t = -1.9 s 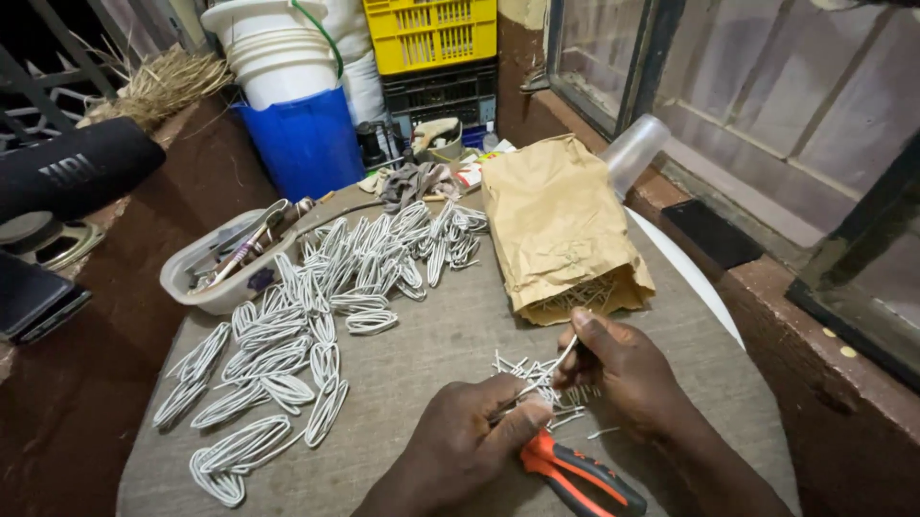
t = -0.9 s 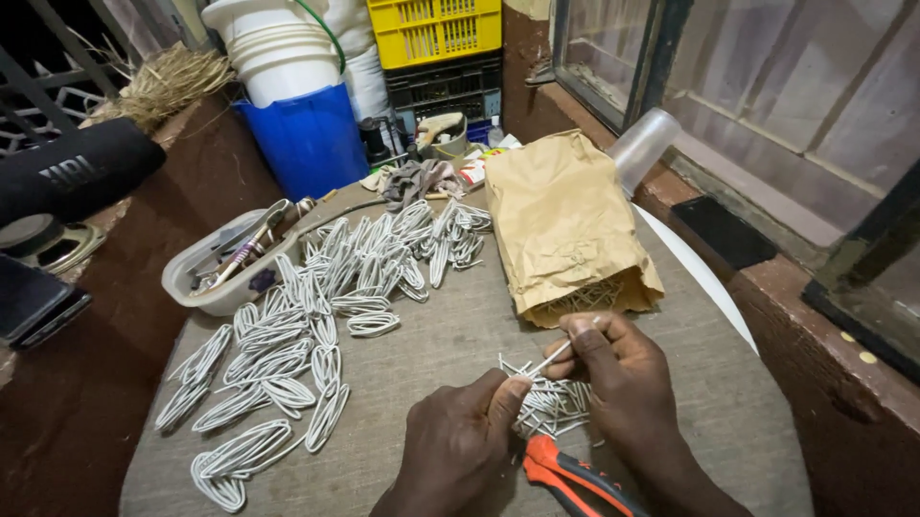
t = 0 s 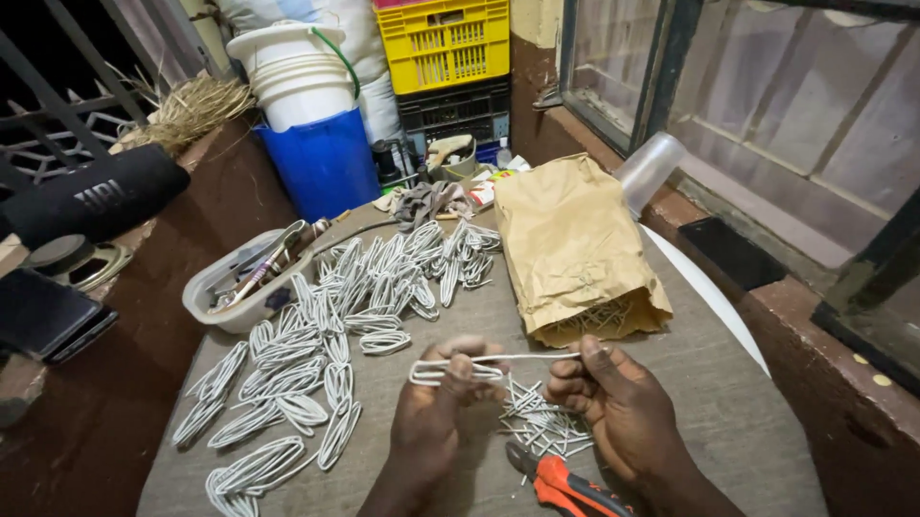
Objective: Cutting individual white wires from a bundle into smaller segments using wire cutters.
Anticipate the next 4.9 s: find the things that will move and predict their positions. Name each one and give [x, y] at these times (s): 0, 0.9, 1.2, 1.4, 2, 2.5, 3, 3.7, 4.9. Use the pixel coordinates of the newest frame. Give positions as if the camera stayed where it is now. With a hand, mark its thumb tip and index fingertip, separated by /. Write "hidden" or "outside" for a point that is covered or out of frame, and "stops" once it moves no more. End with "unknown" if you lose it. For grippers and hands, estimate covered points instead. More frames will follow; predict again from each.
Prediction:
orange and black wire cutters: [563, 485] [563, 485] [563, 485] [563, 485] [563, 485] [563, 485] [563, 485] [563, 485] [556, 436]
folded white wire: [467, 366] [509, 373] [512, 346] [505, 347] [569, 403] [550, 389] [555, 389] [502, 407] [488, 392]
left hand: [464, 363]/[487, 350] [499, 427]/[513, 429] [478, 369]/[498, 351] [458, 361]/[486, 368] [539, 431]/[574, 438] [504, 400]/[537, 423] [512, 411]/[538, 433] [485, 413]/[518, 416] [491, 401]/[489, 388]
right hand: [591, 344]/[576, 352] [663, 315]/[639, 317] [653, 320]/[627, 321] [648, 322]/[619, 326] [664, 297]/[638, 308] [699, 295]/[670, 300] [683, 277]/[652, 288] [570, 363]/[551, 372] [558, 459]/[595, 482]

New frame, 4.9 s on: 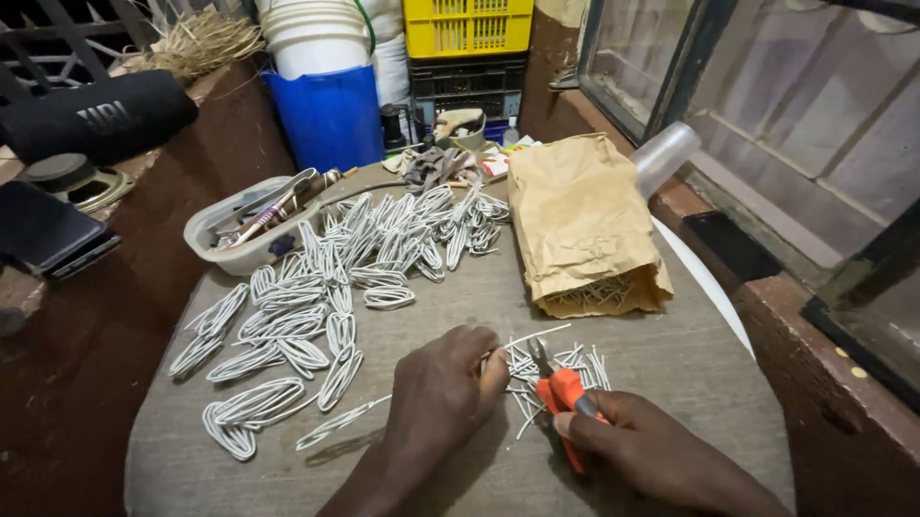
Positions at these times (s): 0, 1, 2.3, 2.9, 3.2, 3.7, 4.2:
orange and black wire cutters: [563, 393] [546, 375] [563, 383] [548, 380] [548, 377] [556, 371] [567, 383]
folded white wire: [496, 350] [509, 337] [506, 344] [512, 349] [366, 408] [510, 342] [502, 345]
left hand: [499, 359]/[497, 347] [505, 360]/[502, 346] [503, 345]/[500, 363] [509, 349]/[507, 362] [504, 352]/[485, 372] [493, 367]/[503, 346] [490, 367]/[491, 384]
right hand: [558, 419]/[592, 443] [518, 400]/[528, 405] [575, 417]/[558, 403] [525, 416]/[530, 393] [528, 405]/[537, 394] [527, 381]/[533, 395] [561, 407]/[562, 404]

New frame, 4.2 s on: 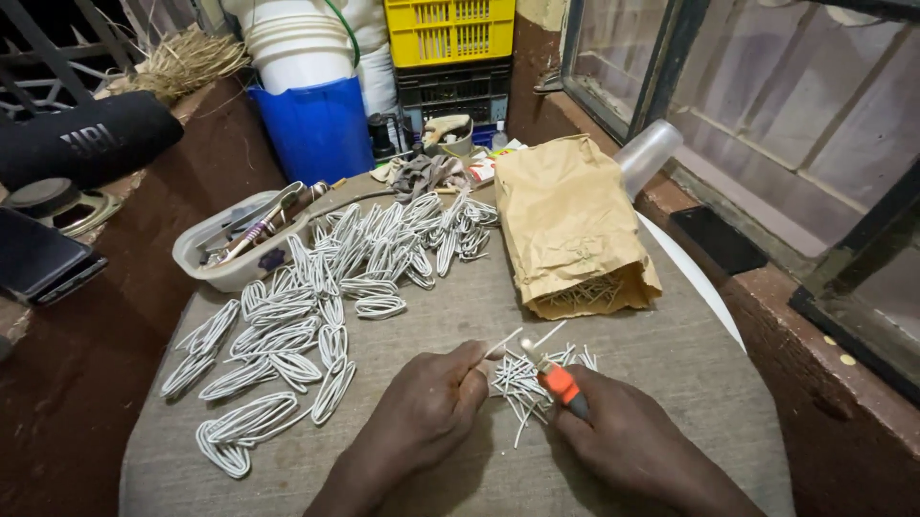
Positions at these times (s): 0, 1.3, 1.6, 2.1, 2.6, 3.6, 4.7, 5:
orange and black wire cutters: [559, 383] [561, 380] [556, 392] [531, 391] [531, 393] [562, 380] [537, 383] [537, 386]
left hand: [481, 372]/[482, 388] [493, 363]/[479, 393] [496, 366]/[473, 400] [488, 370]/[477, 405] [487, 373]/[472, 406] [492, 372]/[499, 399] [499, 368]/[492, 401] [499, 368]/[490, 403]
right hand: [553, 408]/[555, 405] [553, 407]/[582, 417] [552, 418]/[592, 445] [527, 426]/[543, 436] [523, 422]/[539, 420] [541, 408]/[547, 423] [530, 410]/[533, 387] [520, 412]/[534, 391]

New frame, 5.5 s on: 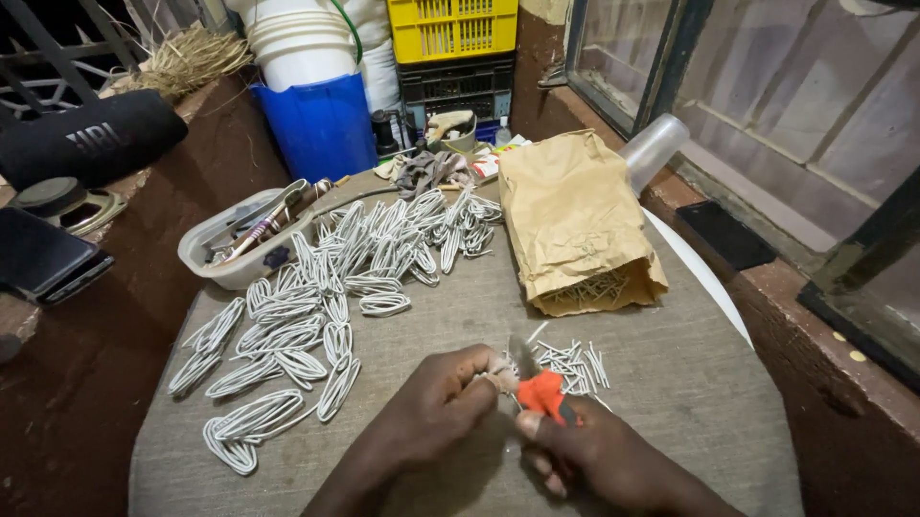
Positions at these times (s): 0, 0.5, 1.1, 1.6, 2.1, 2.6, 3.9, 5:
orange and black wire cutters: [542, 393] [567, 394] [558, 360] [559, 402] [542, 402] [536, 401] [538, 412] [525, 397]
folded white wire: [496, 376] [495, 357] [496, 363] [460, 377] [466, 376] [463, 382] [447, 372] [462, 371]
left hand: [495, 379]/[500, 404] [497, 364]/[511, 372] [507, 361]/[501, 379] [430, 309]/[440, 317] [423, 314]/[433, 320] [428, 313]/[441, 322] [417, 311]/[439, 315] [449, 324]/[460, 326]
right hand: [515, 419]/[546, 471] [553, 423]/[547, 414] [534, 377]/[546, 402] [560, 433]/[549, 409] [540, 432]/[543, 434] [520, 428]/[509, 421] [526, 438]/[529, 437] [494, 404]/[525, 419]

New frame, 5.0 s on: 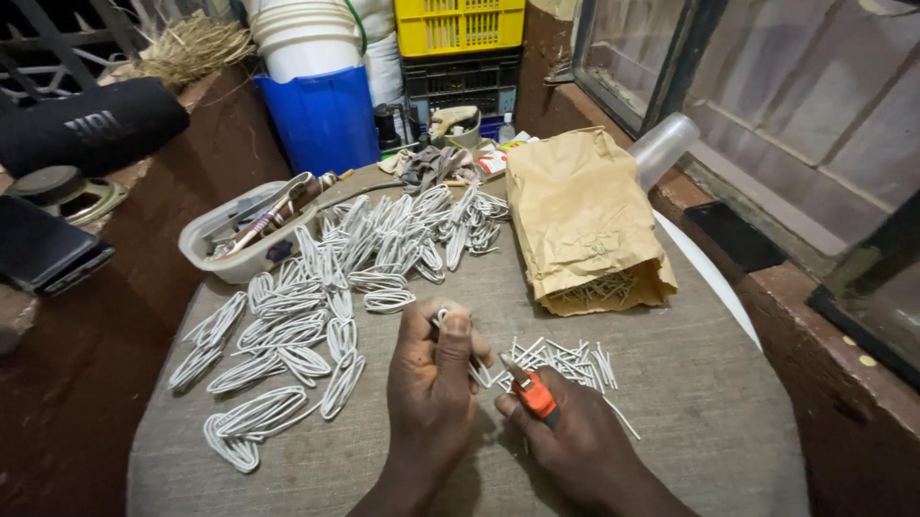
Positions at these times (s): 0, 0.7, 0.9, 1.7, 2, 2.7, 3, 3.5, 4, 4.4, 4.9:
orange and black wire cutters: [535, 395] [549, 431] [538, 448] [541, 478] stops
folded white wire: [474, 368] [478, 336] [487, 347] [523, 386] [538, 374] [524, 393] [482, 366] [479, 345] [499, 353] [500, 364] [490, 378]
left hand: [462, 320]/[473, 322] [459, 314]/[472, 312] [480, 325]/[489, 323] [526, 398]/[520, 385] [548, 384]/[535, 386] [513, 344]/[522, 366] [461, 318]/[481, 328] [506, 346]/[499, 367] [526, 362]/[506, 377] [527, 370]/[507, 377] [482, 331]/[485, 348]
right hand: [502, 401]/[533, 417] [542, 466]/[542, 438] [521, 484]/[535, 438] [532, 379]/[528, 380] [556, 357]/[550, 375] [574, 367]/[551, 387] [586, 344]/[566, 363] [565, 356]/[577, 378] [566, 351]/[581, 399] [585, 337]/[563, 379] [592, 328]/[571, 371]

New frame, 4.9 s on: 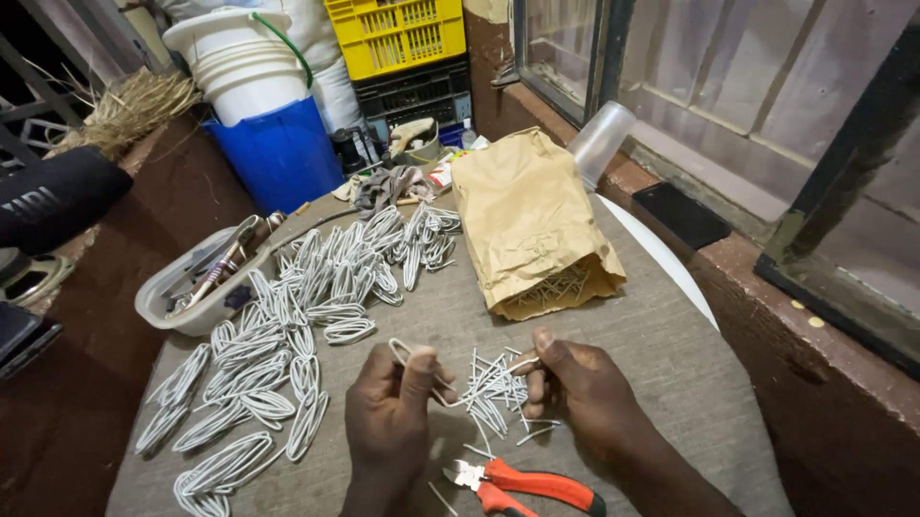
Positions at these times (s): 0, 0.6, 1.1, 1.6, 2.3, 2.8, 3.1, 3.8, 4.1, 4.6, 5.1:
orange and black wire cutters: [510, 488] [510, 488] [510, 488] [510, 488] [508, 483] [538, 395] [514, 391] [503, 385] [501, 385] [507, 390] [509, 402]
folded white wire: [443, 396] [482, 392] [484, 423] [512, 400] [465, 360] [447, 349] [452, 347] [456, 358] [456, 358] [465, 361] [434, 357]
left hand: [427, 352]/[435, 368] [472, 394]/[466, 399] [430, 352]/[445, 350] [473, 391]/[451, 337] [457, 369]/[437, 392] [441, 358]/[449, 358] [446, 361]/[454, 357] [454, 366]/[463, 370] [452, 368]/[466, 366] [455, 372]/[470, 369] [422, 367]/[430, 379]
right hand: [538, 331]/[524, 376] [546, 350]/[525, 370] [565, 323]/[534, 364] [555, 328]/[525, 365] outside/[538, 490] [534, 422]/[524, 446] [510, 423]/[490, 412] [493, 412]/[477, 383] [482, 422]/[480, 377] [484, 413]/[505, 453] [498, 439]/[495, 416]

